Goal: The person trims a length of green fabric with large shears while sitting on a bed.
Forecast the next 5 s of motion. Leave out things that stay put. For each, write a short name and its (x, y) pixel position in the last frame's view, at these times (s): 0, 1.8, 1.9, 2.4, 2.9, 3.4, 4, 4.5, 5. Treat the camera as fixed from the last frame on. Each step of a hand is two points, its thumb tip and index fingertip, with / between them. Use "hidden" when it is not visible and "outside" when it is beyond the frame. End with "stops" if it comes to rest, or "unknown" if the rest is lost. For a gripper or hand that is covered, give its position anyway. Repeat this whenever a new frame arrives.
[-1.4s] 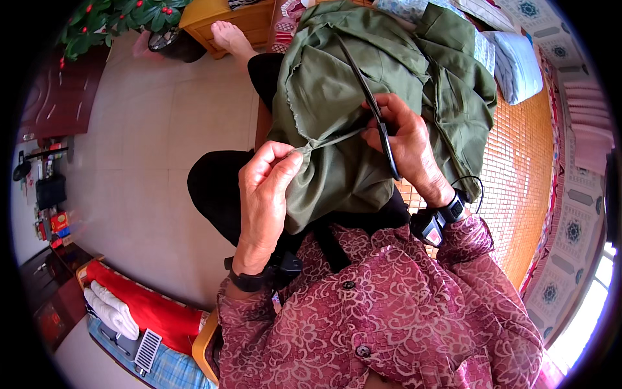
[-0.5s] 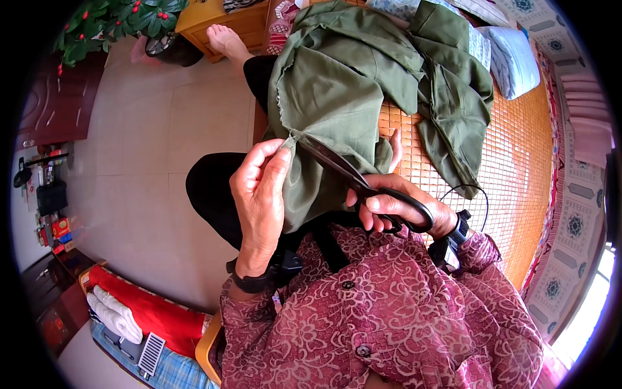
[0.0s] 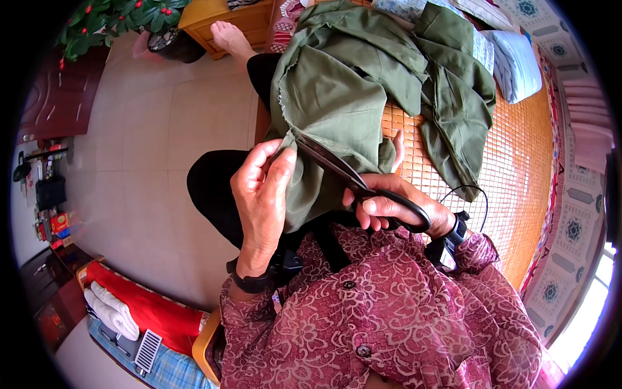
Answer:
large black shears: (360, 185) (353, 181) (353, 179) (348, 174) (350, 173) (339, 135) (395, 140) (354, 183) (347, 180)
green fabric: (348, 107) (344, 105) (343, 105) (337, 106) (339, 105) (337, 98) (338, 105) stops
left hand: (288, 149)/(291, 144) (290, 147)/(288, 140) (288, 147)/(287, 142) (287, 145)/(287, 145) (282, 148)/(283, 146) (281, 148)/(282, 147) (281, 154)/(281, 149) (279, 148)/(279, 136) (289, 150)/(289, 150)
right hand: (367, 204)/(351, 206) (356, 203)/(342, 200) (352, 205)/(342, 197) (345, 202)/(337, 189) (351, 200)/(338, 191) (333, 159)/(336, 113) (391, 167)/(370, 147) (367, 201)/(346, 205) (359, 192)/(336, 197)

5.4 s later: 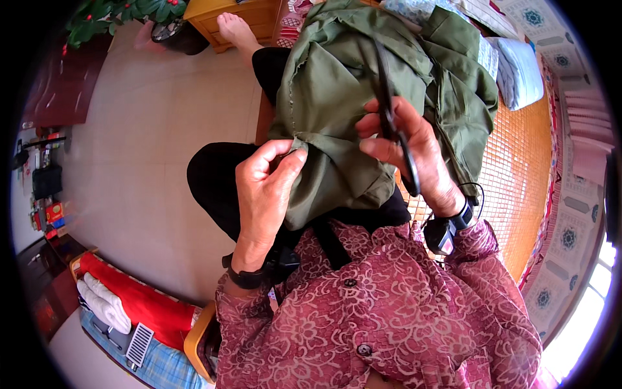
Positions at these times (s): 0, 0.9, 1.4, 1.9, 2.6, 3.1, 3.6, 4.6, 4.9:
large black shears: (391, 122) (387, 171) (366, 188) (377, 157) (392, 114) (365, 110) (371, 191) (370, 154) (366, 132)
left hand: (302, 155)/(303, 149) (289, 149)/(291, 138) (286, 145)/(290, 135) (282, 144)/(285, 134) (298, 149)/(298, 145) (299, 152)/(302, 146) (296, 142)/(298, 132) (291, 145)/(291, 137) (296, 145)/(295, 139)
right hand: (365, 148)/(369, 107) (393, 200)/(369, 185) (374, 206)/(355, 209) unknown

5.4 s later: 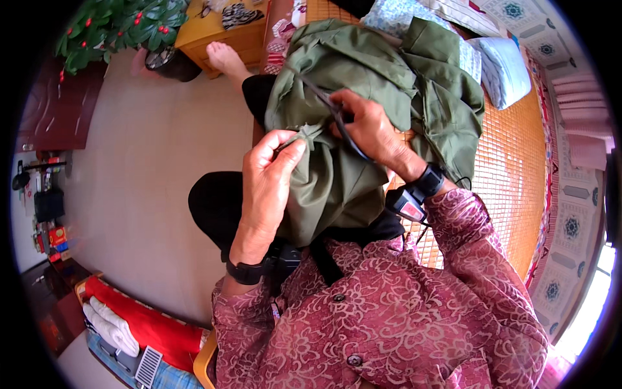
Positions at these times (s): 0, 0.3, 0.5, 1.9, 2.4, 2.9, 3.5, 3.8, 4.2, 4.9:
large black shears: (335, 114) (411, 106) (409, 137) (360, 171) (354, 177) (349, 179) (339, 142) (360, 117) (386, 161) (343, 186)
green fabric: (345, 86) (359, 103) (358, 102) (346, 104) (339, 103) (331, 107) (327, 108) (330, 121) (329, 122) (330, 116)
left hand: (301, 145)/(305, 143) (313, 127)/(317, 125) (315, 124)/(317, 122) (305, 133)/(302, 137) (301, 139)/(297, 148) (296, 152)/(292, 162) (277, 161)/(279, 160) (287, 165)/(290, 170) (271, 148)/(276, 144) (271, 148)/(275, 141)
right hand: (335, 125)/(334, 100) (392, 120)/(395, 99) (412, 148)/(388, 149) (364, 188)/(345, 189) (343, 198)/(344, 180) (346, 194)/(337, 191) (324, 174)/(327, 129) (353, 130)/(353, 100) (384, 185)/(368, 171) (349, 196)/(335, 206)

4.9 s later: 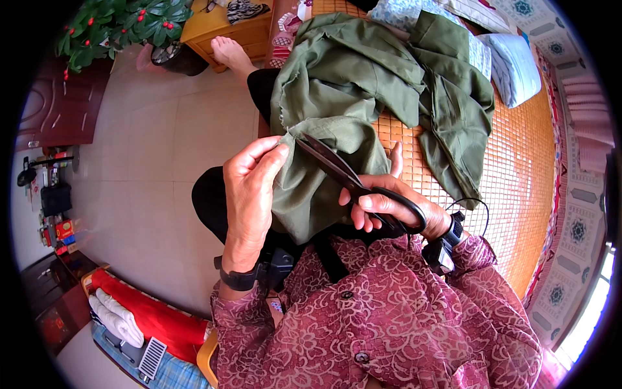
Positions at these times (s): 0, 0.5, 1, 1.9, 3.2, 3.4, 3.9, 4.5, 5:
large black shears: (356, 186) (352, 183) (348, 179) (347, 177) (350, 162) (367, 129) (366, 115) (389, 159) (396, 147)
green fabric: (344, 115) (341, 114) (335, 114) (334, 112) (338, 111) (329, 115) (334, 118) stops
left hand: (283, 147)/(287, 139) (287, 151)/(286, 147) (280, 153)/(282, 160) (272, 151)/(277, 145) (274, 153)/(278, 149) (269, 154)/(274, 152) (270, 157)/(276, 162) (276, 163)/(277, 154) (273, 158)/(273, 153)
right hand: (362, 197)/(347, 205) (354, 200)/(341, 201) (348, 205)/(339, 186) (351, 194)/(337, 196) (355, 174)/(336, 183) (355, 151)/(347, 135) (356, 143)/(355, 110) (382, 189)/(367, 165) (392, 172)/(370, 163)

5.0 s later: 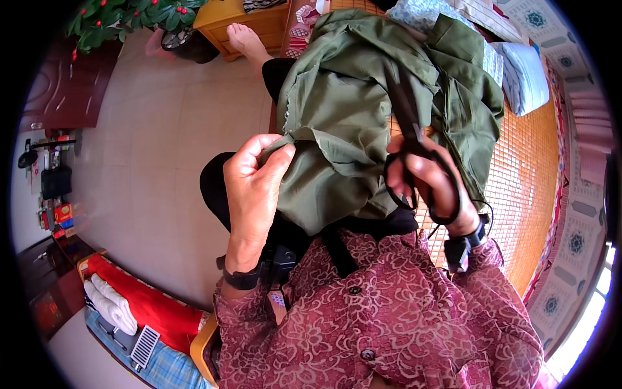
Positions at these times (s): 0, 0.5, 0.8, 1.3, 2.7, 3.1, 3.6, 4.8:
large black shears: (413, 144) (363, 185) (363, 184) (362, 182) (371, 158) (381, 145) (358, 187) (501, 97)
green fabric: (353, 115) (350, 112) (351, 110) (350, 109) (356, 106) (336, 118) (338, 112) (347, 97)
left hand: (289, 148)/(288, 143) (285, 148)/(283, 142) (285, 147)/(286, 141) (284, 147)/(283, 140) (294, 151)/(293, 150) (254, 154)/(252, 150) (258, 160)/(271, 180) (202, 181)/(205, 170)
right hand: (409, 168)/(385, 159) (366, 210)/(354, 205) (365, 206)/(353, 204) (364, 205)/(352, 203) (357, 191)/(349, 180) (369, 150)/(378, 117) (361, 188)/(356, 165) (484, 97)/(493, 78)

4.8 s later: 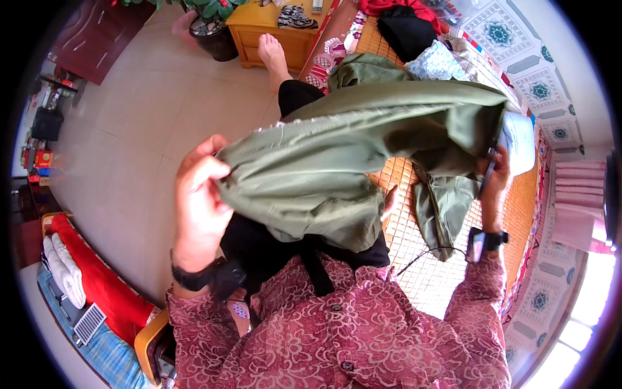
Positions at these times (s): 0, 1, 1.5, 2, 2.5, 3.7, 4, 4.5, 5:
large black shears: (491, 163) (463, 203) (343, 202) (332, 217) (328, 218) (333, 218) (333, 217) (333, 208) (334, 194)
green fabric: (364, 136) (371, 173) (370, 166) stops
left hand: (219, 172)/(225, 163) (301, 165)/(301, 181) (271, 149)/(278, 163) (268, 145)/(273, 163) (267, 148)/(276, 164) (265, 148)/(276, 157) (266, 148)/(277, 158) (271, 153)/(283, 160) (288, 159)/(292, 168)
right hand: (476, 161)/(488, 145) (451, 217)/(454, 198) (357, 207)/(326, 215) (347, 223)/(320, 235) (340, 221)/(314, 236) (343, 223)/(320, 236) (342, 223)/(319, 237) (341, 216)/(315, 227) (347, 201)/(313, 209)

